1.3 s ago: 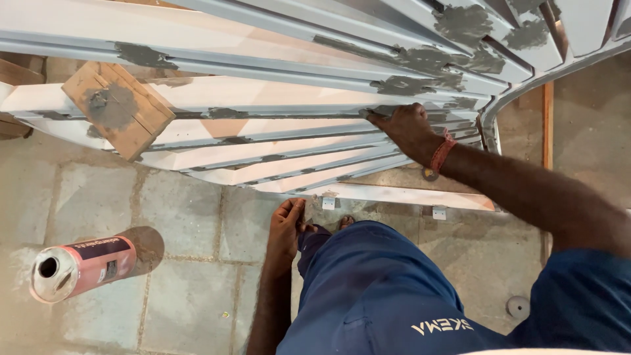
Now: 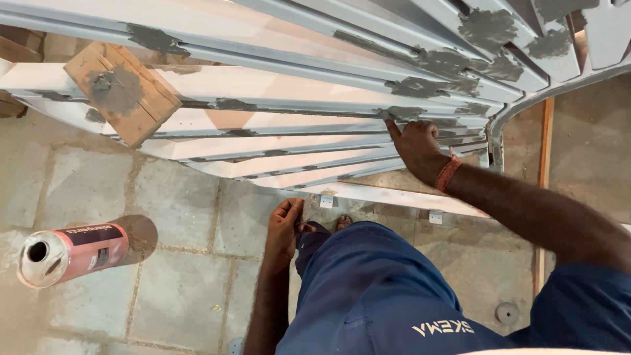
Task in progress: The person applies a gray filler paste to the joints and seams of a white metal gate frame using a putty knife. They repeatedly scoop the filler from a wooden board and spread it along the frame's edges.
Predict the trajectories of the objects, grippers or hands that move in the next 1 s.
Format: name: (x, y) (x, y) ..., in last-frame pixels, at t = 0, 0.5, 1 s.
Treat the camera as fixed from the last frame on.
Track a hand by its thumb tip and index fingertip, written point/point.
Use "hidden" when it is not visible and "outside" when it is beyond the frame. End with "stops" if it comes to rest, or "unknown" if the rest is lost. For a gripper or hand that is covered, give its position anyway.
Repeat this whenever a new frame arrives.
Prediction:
right hand: (421, 147)/(388, 118) (404, 149)/(377, 120) (409, 146)/(382, 117)

